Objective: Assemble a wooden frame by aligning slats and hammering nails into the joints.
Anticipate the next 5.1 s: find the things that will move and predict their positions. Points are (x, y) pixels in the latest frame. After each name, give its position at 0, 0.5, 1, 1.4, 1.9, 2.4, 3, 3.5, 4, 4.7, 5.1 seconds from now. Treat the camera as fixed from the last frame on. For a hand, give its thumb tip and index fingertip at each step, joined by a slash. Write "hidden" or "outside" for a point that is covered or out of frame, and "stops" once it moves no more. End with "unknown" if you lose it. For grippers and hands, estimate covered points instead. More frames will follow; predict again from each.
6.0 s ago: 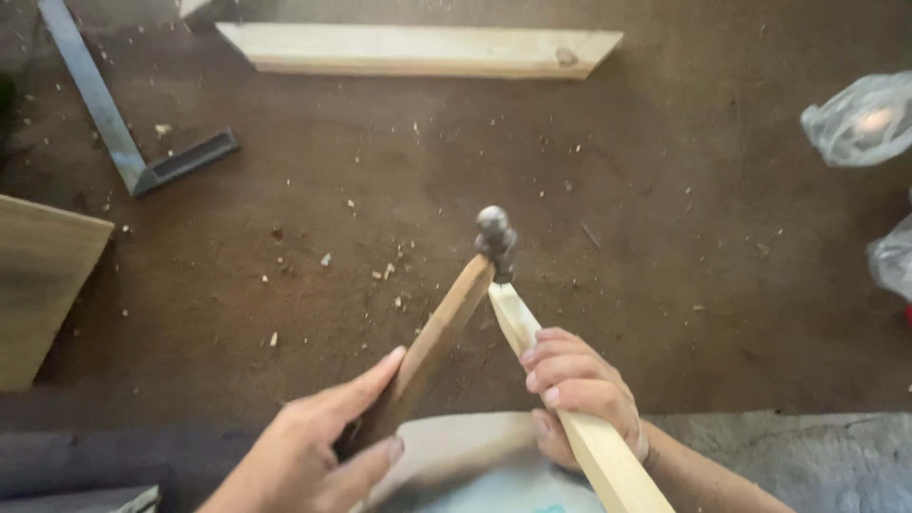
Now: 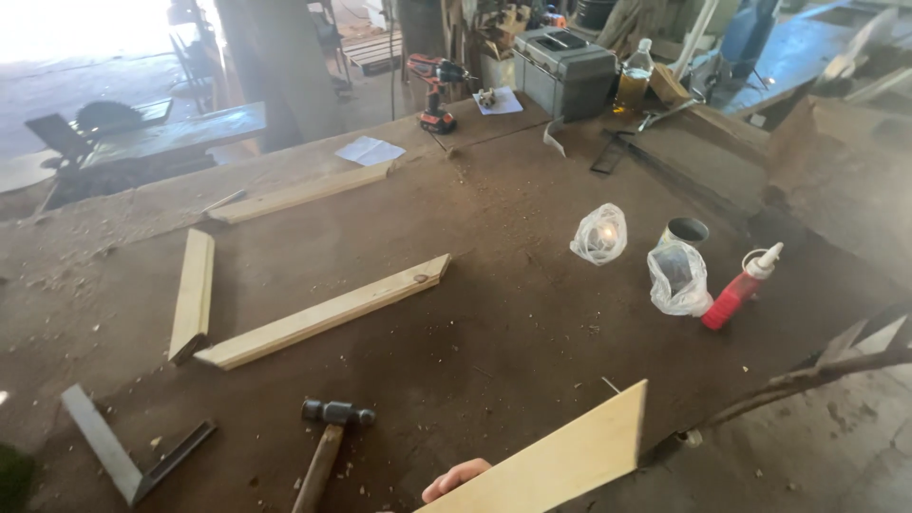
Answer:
short mitered wooden slat: (534, 470) (502, 482) (512, 456) (503, 452) (497, 443) (498, 441) (499, 443) (490, 446) stops
right hand: (434, 500)/(431, 487) outside/(438, 501) (471, 485)/(462, 467) (471, 471)/(458, 459) (468, 461)/(454, 452) (465, 463)/(451, 452) (484, 456)/(464, 449) stops

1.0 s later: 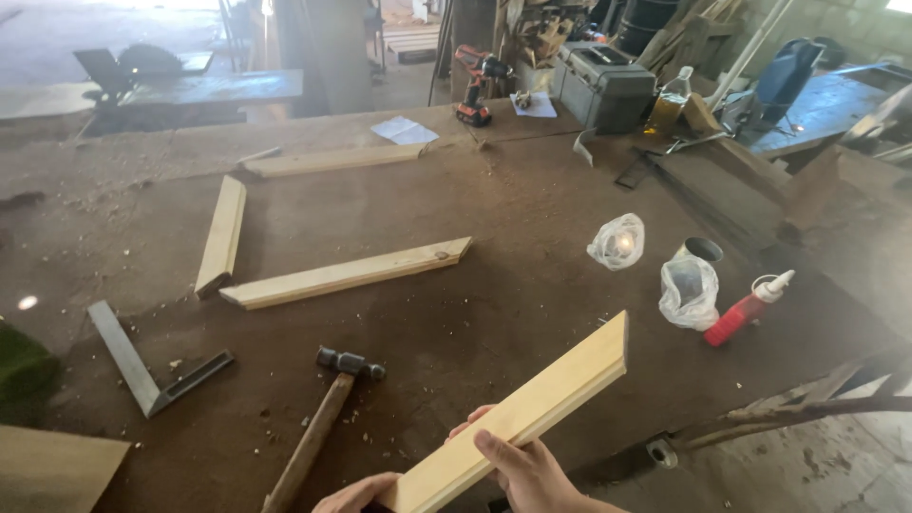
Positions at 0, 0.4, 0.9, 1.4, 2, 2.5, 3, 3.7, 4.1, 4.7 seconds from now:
short mitered wooden slat: (513, 420) (507, 414) (502, 406) (503, 404) (504, 406) (494, 408) stops
right hand: (479, 433)/(469, 420) (481, 420)/(466, 412) (479, 412)/(464, 405) (477, 411)/(461, 404) (487, 417)/(467, 411) stops

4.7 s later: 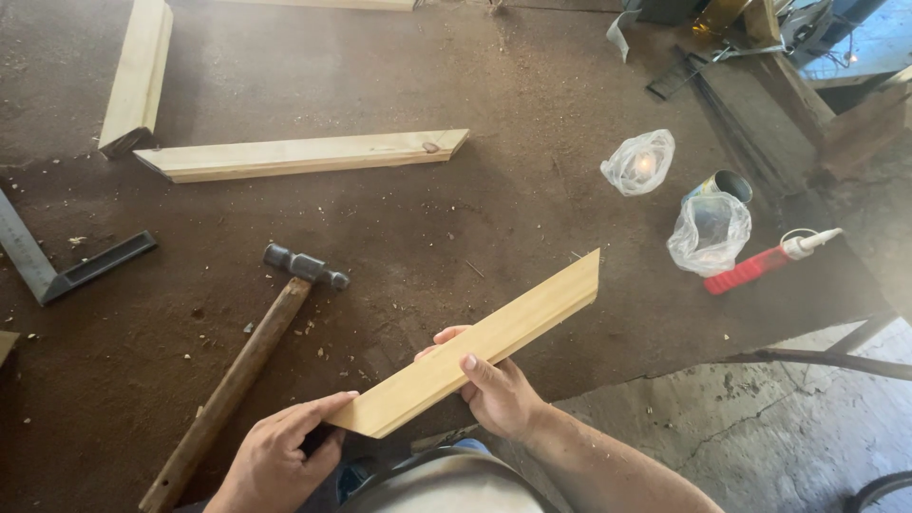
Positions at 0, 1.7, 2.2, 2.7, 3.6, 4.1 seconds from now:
short mitered wooden slat: (470, 349) (496, 336) (486, 344) (473, 342) (424, 331) (410, 325)
right hand: (466, 357)/(438, 341) (619, 285)/(564, 245) (647, 253)/(612, 237) (629, 249)/(589, 249) unknown

